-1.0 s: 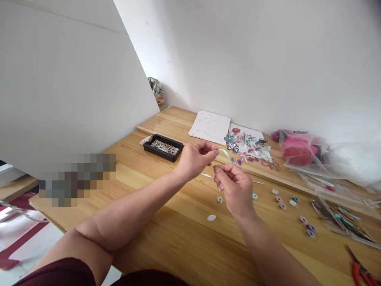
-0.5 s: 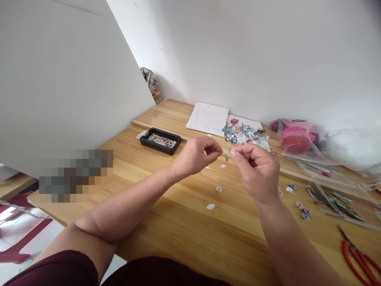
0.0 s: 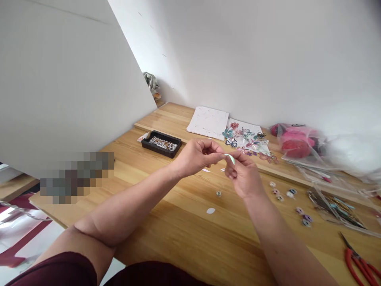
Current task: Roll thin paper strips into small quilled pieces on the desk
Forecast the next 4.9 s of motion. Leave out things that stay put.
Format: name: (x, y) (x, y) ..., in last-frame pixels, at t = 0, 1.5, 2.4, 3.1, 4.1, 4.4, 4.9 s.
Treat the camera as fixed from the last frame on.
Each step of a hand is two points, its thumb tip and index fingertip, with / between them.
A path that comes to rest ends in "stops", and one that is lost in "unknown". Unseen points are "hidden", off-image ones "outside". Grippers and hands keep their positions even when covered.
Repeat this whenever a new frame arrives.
small pale green and white leaf-shaped strip: (231, 158) (220, 147) (228, 152) (240, 182) (242, 182) (235, 157) (238, 176)
left hand: (226, 155)/(221, 157) (217, 145)/(213, 146) (223, 149)/(218, 149) (234, 176)/(229, 174) (237, 176)/(230, 174) (229, 154)/(223, 154) (232, 171)/(227, 172)
right hand: (224, 156)/(227, 158) (214, 163)/(216, 168) (225, 167)/(228, 174) (234, 151)/(238, 158) (233, 150)/(239, 158) (225, 170)/(229, 176) (233, 151)/(239, 162)

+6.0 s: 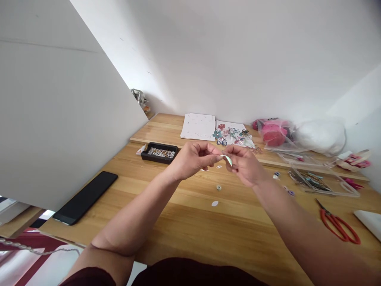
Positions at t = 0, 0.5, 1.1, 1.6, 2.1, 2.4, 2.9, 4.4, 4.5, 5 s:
small pale green and white leaf-shaped strip: (229, 160) (226, 161) (221, 152) (233, 166) (222, 155) (223, 154) (225, 153) (225, 151) (226, 152) (227, 159)
left hand: (224, 157)/(218, 158) (222, 160)/(218, 160) (218, 151)/(214, 152) (226, 162)/(223, 162) (218, 152)/(215, 154) (217, 150)/(215, 150) (221, 151)/(216, 152) (221, 150)/(217, 153) (222, 151)/(217, 153) (225, 157)/(219, 161)
right hand: (221, 155)/(227, 157) (226, 158)/(231, 165) (221, 169)/(223, 175) (222, 148)/(228, 152) (221, 170)/(225, 178) (219, 170)/(224, 178) (225, 161)/(225, 170) (222, 168)/(226, 175) (222, 169)/(225, 177) (225, 178)/(224, 178)

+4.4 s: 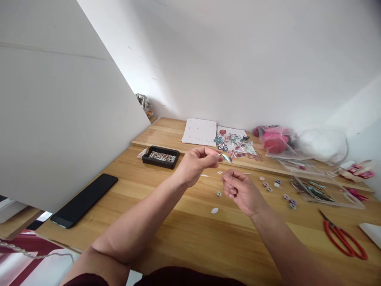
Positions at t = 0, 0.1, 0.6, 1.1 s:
small pale green and white leaf-shaped strip: (226, 157) (227, 158) (228, 165) (227, 185)
left hand: (222, 156)/(218, 159) (223, 157)/(218, 159) (226, 163)/(220, 167) (226, 185)/(220, 186)
right hand: (223, 174)/(227, 182) (223, 176)/(226, 183) (225, 185)/(225, 184) (223, 197)/(223, 174)

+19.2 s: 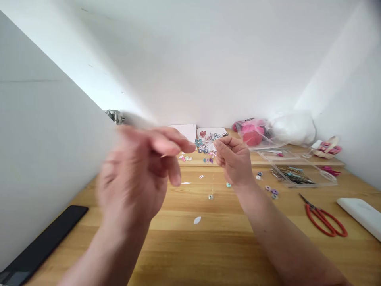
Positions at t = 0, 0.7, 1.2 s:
small pale green and white leaf-shaped strip: (211, 146) (195, 160) (194, 161)
left hand: (121, 127)/(161, 157) (194, 157)/(195, 162) (196, 160)/(193, 165)
right hand: (215, 140)/(218, 146) (196, 155)/(199, 159) (195, 156)/(197, 160)

